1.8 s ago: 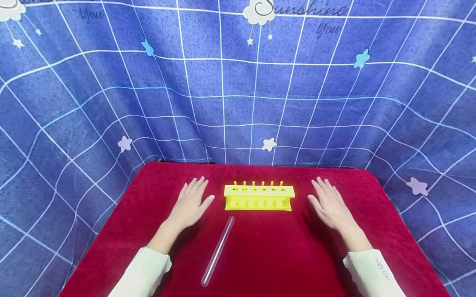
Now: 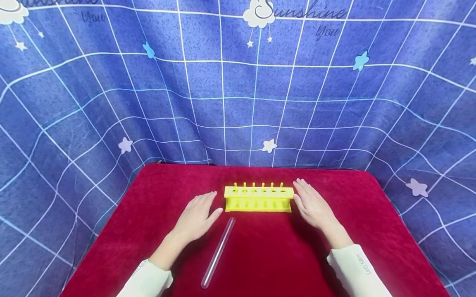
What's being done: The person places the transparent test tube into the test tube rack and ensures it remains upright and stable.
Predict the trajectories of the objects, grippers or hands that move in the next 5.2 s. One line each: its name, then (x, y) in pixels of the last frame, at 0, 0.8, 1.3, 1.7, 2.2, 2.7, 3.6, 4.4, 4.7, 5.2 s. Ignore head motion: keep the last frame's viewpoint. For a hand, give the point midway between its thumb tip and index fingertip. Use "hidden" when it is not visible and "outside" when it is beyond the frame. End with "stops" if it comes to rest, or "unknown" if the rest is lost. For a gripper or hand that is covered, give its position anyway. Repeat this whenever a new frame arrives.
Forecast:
left hand: (213, 203) (220, 216) (223, 223) (224, 228) (221, 233) (221, 237) stops

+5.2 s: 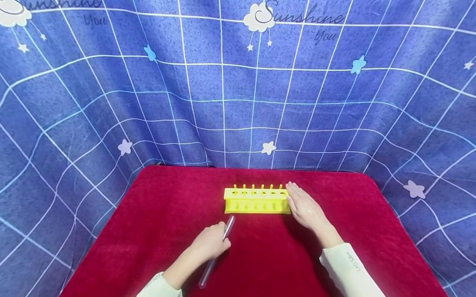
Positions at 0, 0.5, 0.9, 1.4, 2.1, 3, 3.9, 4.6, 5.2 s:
transparent test tube: (217, 252) (218, 249) (219, 246) (221, 239) (223, 234) (227, 227) (231, 221) (234, 217) (237, 213)
left hand: (219, 239) (220, 236) (222, 232) (223, 227) (225, 221) (229, 213) (232, 207) (234, 202) (236, 198)

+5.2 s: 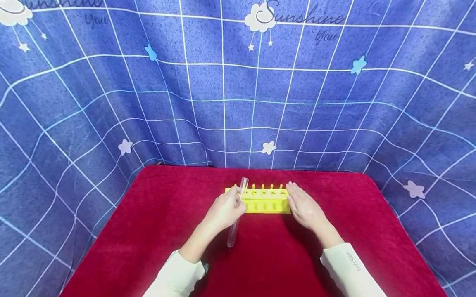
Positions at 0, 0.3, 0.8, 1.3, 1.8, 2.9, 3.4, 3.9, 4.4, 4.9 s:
transparent test tube: (238, 213) (239, 211) (243, 207) (250, 204) (253, 201) (258, 195) (260, 191) (263, 187) (265, 182) (268, 176)
left hand: (237, 198) (238, 197) (243, 194) (248, 192) (252, 188) (256, 184) (258, 180) (261, 177) (262, 172) (264, 169)

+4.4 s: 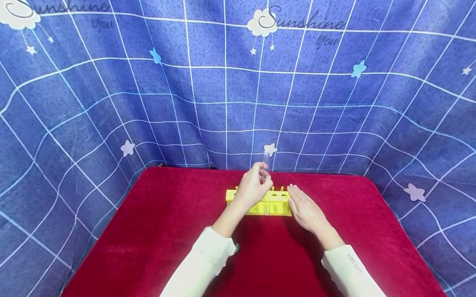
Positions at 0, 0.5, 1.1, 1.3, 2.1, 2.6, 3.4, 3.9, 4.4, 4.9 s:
transparent test tube: (266, 183) (269, 177) (273, 171) (273, 170) (277, 168) (282, 167) (285, 173) (286, 176) (286, 181) (286, 184)
left hand: (264, 174) (266, 170) (269, 166) (270, 165) (274, 161) (279, 161) (284, 166) (285, 170) (285, 174) (284, 177)

